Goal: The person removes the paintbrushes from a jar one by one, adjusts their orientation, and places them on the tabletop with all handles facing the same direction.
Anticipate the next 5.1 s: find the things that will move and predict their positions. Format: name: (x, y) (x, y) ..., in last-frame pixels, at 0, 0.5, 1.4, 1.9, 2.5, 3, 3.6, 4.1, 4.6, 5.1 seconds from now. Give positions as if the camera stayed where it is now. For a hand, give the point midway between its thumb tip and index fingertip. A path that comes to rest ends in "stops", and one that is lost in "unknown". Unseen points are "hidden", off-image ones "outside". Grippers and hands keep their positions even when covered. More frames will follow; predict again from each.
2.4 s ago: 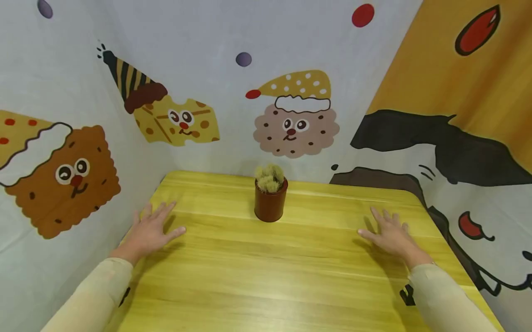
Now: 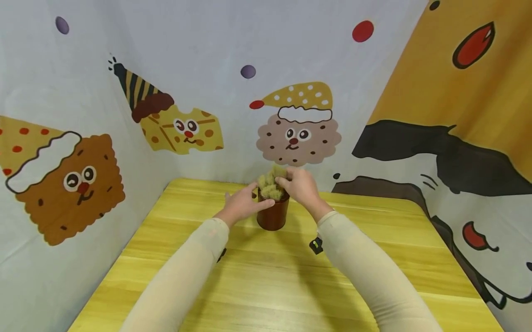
wide yellow-handled paintbrush: (278, 181) (282, 176) (317, 159) (328, 182) (311, 212) (299, 232) (297, 237) stops
right hand: (282, 180) (284, 159) (329, 142) (342, 163) (318, 190) (303, 208) (300, 216) stops

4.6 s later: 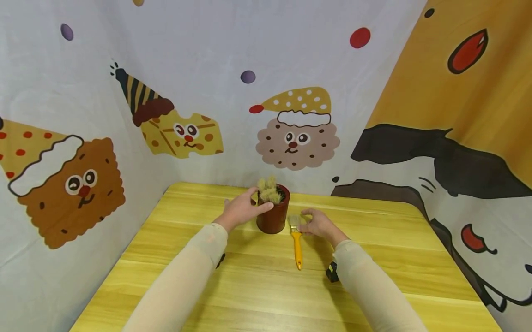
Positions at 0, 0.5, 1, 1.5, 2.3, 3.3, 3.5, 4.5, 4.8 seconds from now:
narrow yellow-handled paintbrush: hidden hidden hidden hidden hidden (297, 171) (309, 182) (308, 240) (306, 240)
right hand: (301, 221) (301, 221) (309, 202) (288, 188) (274, 190) (307, 147) (318, 160) (311, 216) (310, 218)

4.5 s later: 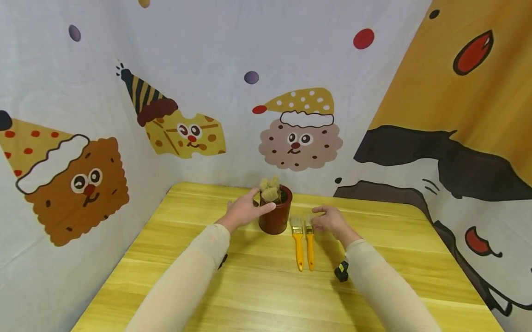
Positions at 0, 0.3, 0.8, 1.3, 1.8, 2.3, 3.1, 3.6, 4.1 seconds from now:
right hand: (313, 217) (312, 219) (311, 222) (311, 221) (313, 203) (296, 184) (277, 182) (275, 184) (276, 191)

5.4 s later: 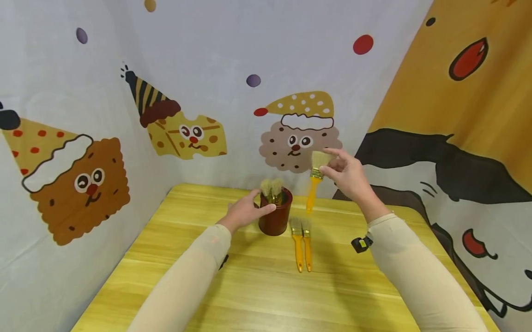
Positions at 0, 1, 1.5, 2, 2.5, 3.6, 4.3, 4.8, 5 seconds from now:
wide yellow-handled paintbrush: (315, 181) (327, 241) (324, 244) (317, 245) stops
right hand: (323, 159) (329, 218) (325, 221) (320, 225) (320, 226) (320, 225) (324, 217) (312, 202) (304, 201)

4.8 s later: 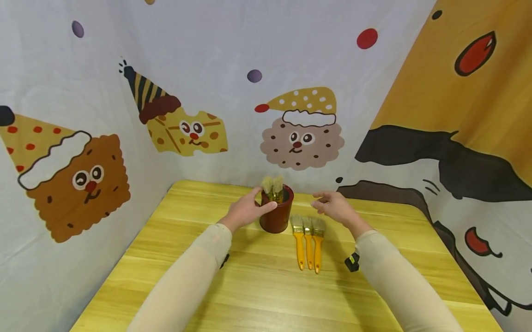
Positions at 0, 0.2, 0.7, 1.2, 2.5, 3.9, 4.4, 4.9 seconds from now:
right hand: (313, 200) (305, 199) (295, 200) (294, 202) (291, 198) (283, 194) (282, 187) (292, 170)

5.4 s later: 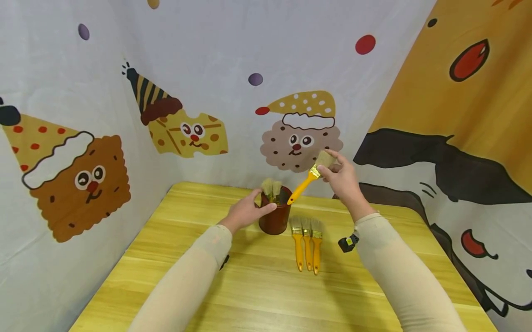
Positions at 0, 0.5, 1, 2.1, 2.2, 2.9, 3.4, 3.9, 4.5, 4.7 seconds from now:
wide yellow-handled paintbrush: (313, 176) (322, 193) (323, 204) (318, 220) (316, 219) (310, 218) (309, 219) (302, 229) (328, 244) (328, 247)
right hand: (323, 158) (333, 174) (332, 184) (322, 198) (320, 197) (314, 196) (314, 198) (303, 206) (329, 225) (330, 232)

